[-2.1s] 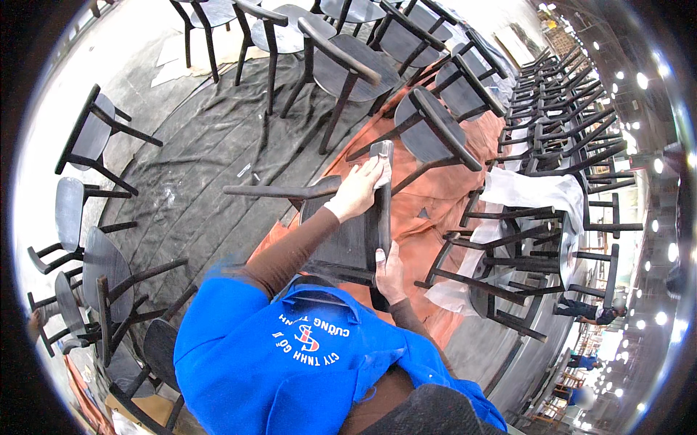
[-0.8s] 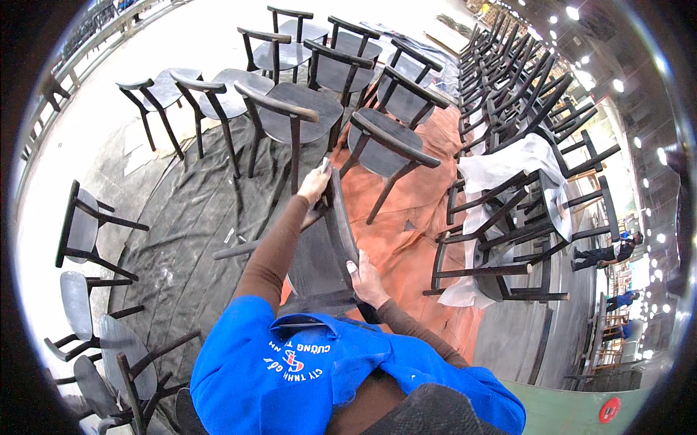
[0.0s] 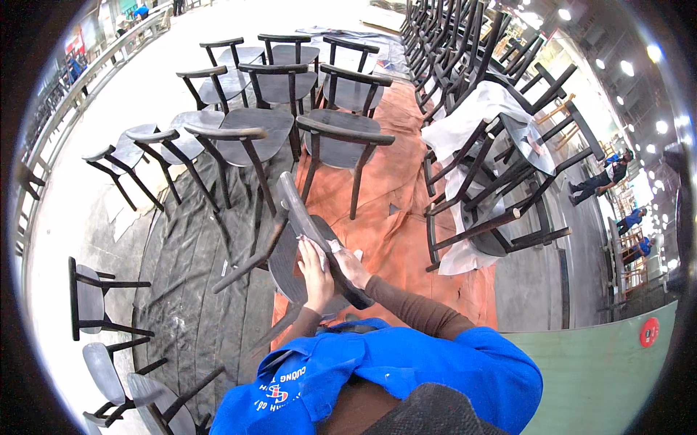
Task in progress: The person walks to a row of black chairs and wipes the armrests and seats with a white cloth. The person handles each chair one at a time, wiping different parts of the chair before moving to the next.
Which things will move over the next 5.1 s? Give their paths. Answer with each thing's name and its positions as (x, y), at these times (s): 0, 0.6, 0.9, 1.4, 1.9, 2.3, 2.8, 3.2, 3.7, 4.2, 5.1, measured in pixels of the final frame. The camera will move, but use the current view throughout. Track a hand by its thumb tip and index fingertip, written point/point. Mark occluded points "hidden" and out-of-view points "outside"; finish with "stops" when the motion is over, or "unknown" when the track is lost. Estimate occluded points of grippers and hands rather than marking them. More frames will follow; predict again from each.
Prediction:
black wooden chair: (300, 256) (307, 266) (311, 271) (305, 279) (302, 287) (296, 285) (296, 273) (328, 265) (338, 258) (330, 255) (332, 258)
white sanding cloth: (313, 250) (298, 228) (351, 278) (338, 283) (307, 284) (325, 295) (321, 285) (303, 275) (324, 281) (295, 277) (307, 277)
left hand: (318, 247)/(301, 227) (316, 238)/(303, 220) (359, 284)/(338, 267) (355, 274)/(334, 265) (318, 287)/(297, 278) (347, 286)/(324, 277) (340, 288)/(327, 265) (320, 279)/(315, 260) (338, 286)/(329, 270) (306, 275)/(301, 266) (319, 283)/(307, 262)
right hand: (330, 248)/(323, 242) (335, 243)/(320, 256) (348, 237)/(329, 246) (339, 243)/(319, 253) (332, 248)/(314, 258) (329, 250)/(311, 263) (322, 256)/(306, 271) (306, 260)/(295, 270) (320, 253)/(306, 263) (321, 256)/(304, 267) (308, 271)/(304, 273)

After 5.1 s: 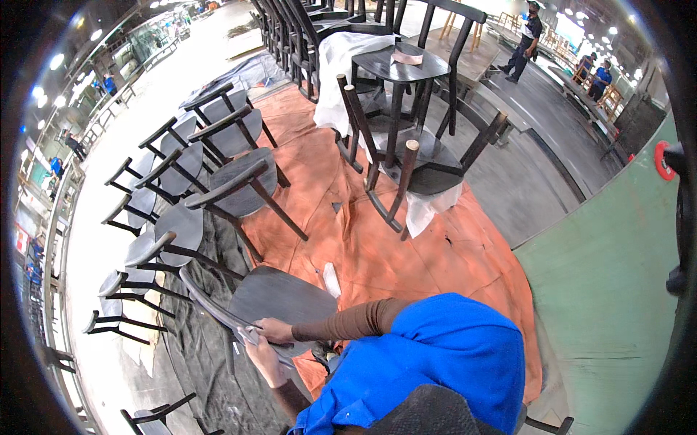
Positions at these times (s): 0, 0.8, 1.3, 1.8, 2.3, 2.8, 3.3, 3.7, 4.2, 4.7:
black wooden chair: (265, 310) (270, 306) (263, 309) (262, 310) (261, 307) (261, 304) (245, 327) (244, 335) (256, 336) (255, 344)
white sanding cloth: (251, 338) (245, 335) (227, 349) (211, 323) (200, 316) (225, 329) (225, 320) (216, 322) (295, 362) (293, 344)
left hand: (262, 338)/(245, 326) (252, 333)/(251, 328) (223, 348)/(216, 346) (220, 321)/(226, 318) (215, 314)/(224, 309) (217, 313)/(228, 304) (229, 313)/(237, 306) (220, 316)/(223, 307) (295, 352)/(297, 348) (295, 344)/(286, 339)
right hand: (250, 333)/(254, 334) (246, 324)/(254, 329) (247, 329)/(255, 333) (250, 329)/(257, 330) (251, 333)/(256, 331) (257, 328)/(253, 312) (265, 323)/(257, 310) (263, 319)/(258, 305) (262, 316)/(261, 308) (255, 318)/(255, 315)

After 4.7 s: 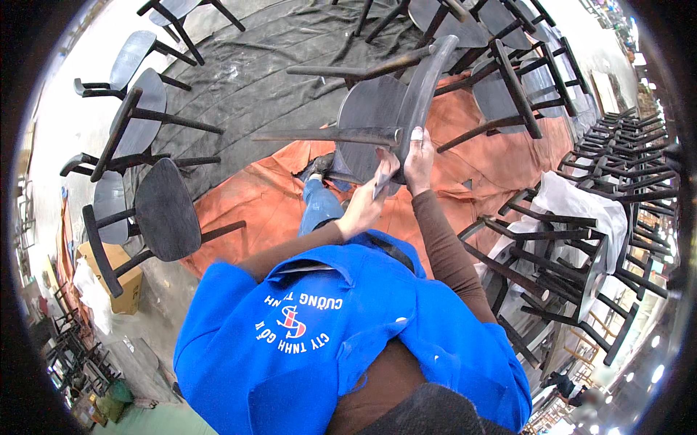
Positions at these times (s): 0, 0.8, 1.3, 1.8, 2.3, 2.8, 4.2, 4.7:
black wooden chair: (376, 122) (374, 117) (374, 112) (374, 118) (373, 120) (380, 121) (362, 110) (365, 113)
white sanding cloth: (384, 172) (359, 150) (366, 157) (370, 161) (367, 152) (381, 129) (345, 56) (338, 82)
left hand: (386, 176)/(388, 163) (360, 186)/(372, 154) (347, 185)/(367, 160) (349, 180)/(370, 167) (348, 155)/(374, 148) (364, 126)/(396, 136) (360, 93)/(343, 71) (365, 99)/(349, 74)
right hand: (418, 129)/(413, 125) (409, 122)/(396, 115) (401, 109)/(387, 109) (391, 104)/(382, 102) (392, 105)/(365, 101) (388, 117)/(365, 113) (374, 62)/(354, 63) (373, 75)/(357, 76)

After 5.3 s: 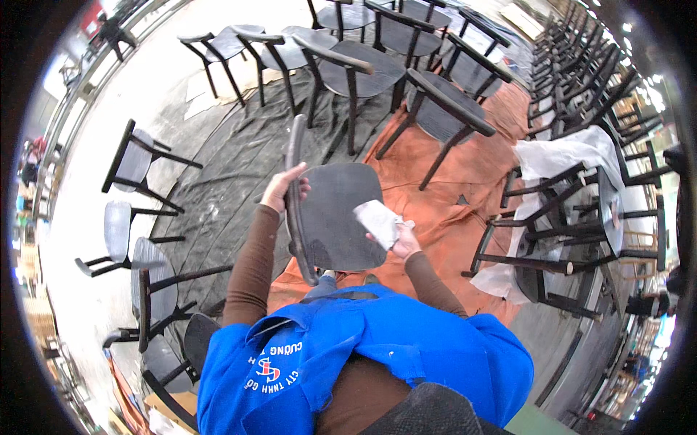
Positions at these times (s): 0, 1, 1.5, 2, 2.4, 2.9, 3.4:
black wooden chair: (330, 215) (329, 202) (209, 190) (175, 224) stops
white sanding cloth: (378, 223) (357, 249) (265, 182) (323, 214) (339, 196) (352, 177) (479, 126)
left hand: (302, 167)/(301, 176) (310, 151)/(316, 155) (152, 220)/(162, 217) (196, 195)/(203, 191) (321, 190)/(329, 182) (355, 167)/(351, 160) (364, 143)/(363, 143)
right hand: (396, 214)/(376, 212) (358, 244)/(347, 244) (273, 177)/(269, 182) (332, 205)/(324, 206) (349, 193)/(341, 190) (348, 179)/(342, 177) (482, 141)/(480, 119)

